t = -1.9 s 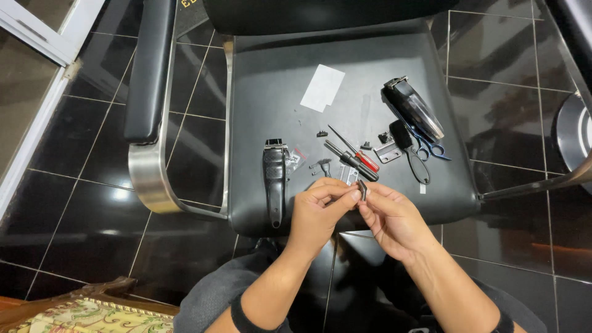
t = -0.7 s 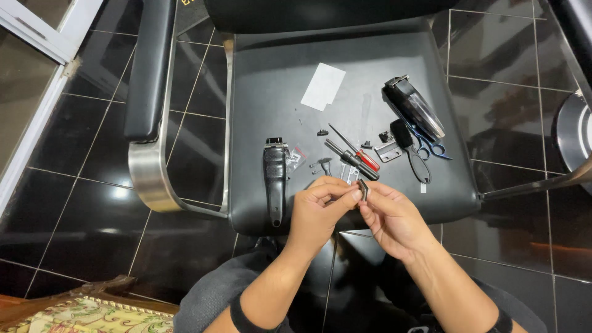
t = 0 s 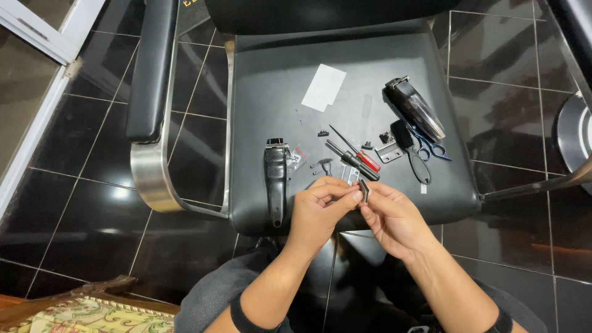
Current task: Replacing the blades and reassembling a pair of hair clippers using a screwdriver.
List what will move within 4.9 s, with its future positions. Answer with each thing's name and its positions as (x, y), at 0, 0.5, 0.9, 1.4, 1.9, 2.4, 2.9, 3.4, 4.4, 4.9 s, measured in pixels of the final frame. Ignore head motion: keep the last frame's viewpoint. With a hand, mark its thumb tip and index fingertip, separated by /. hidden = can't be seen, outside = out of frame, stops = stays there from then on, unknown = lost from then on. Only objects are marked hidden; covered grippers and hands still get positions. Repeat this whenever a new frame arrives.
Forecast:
small metal clipper blade assembly: (364, 191) (364, 192) (364, 192) (364, 191) (364, 191) (364, 192) (364, 191) (364, 191) (351, 183) (355, 185)
left hand: (356, 197)/(358, 190) (357, 198)/(358, 192) (357, 198)/(358, 192) (357, 198)/(358, 192) (356, 198)/(358, 191) (357, 198)/(358, 192) (356, 197)/(358, 191) (358, 197)/(358, 190) (335, 183)/(336, 181) (341, 188)/(341, 186)
right hand: (369, 189)/(357, 188) (368, 189)/(358, 188) (368, 189)/(358, 188) (369, 189)/(359, 188) (369, 188)/(359, 188) (369, 188)/(359, 189) (369, 189)/(359, 189) (370, 188)/(360, 187) (379, 180)/(372, 178) (376, 182)/(370, 187)

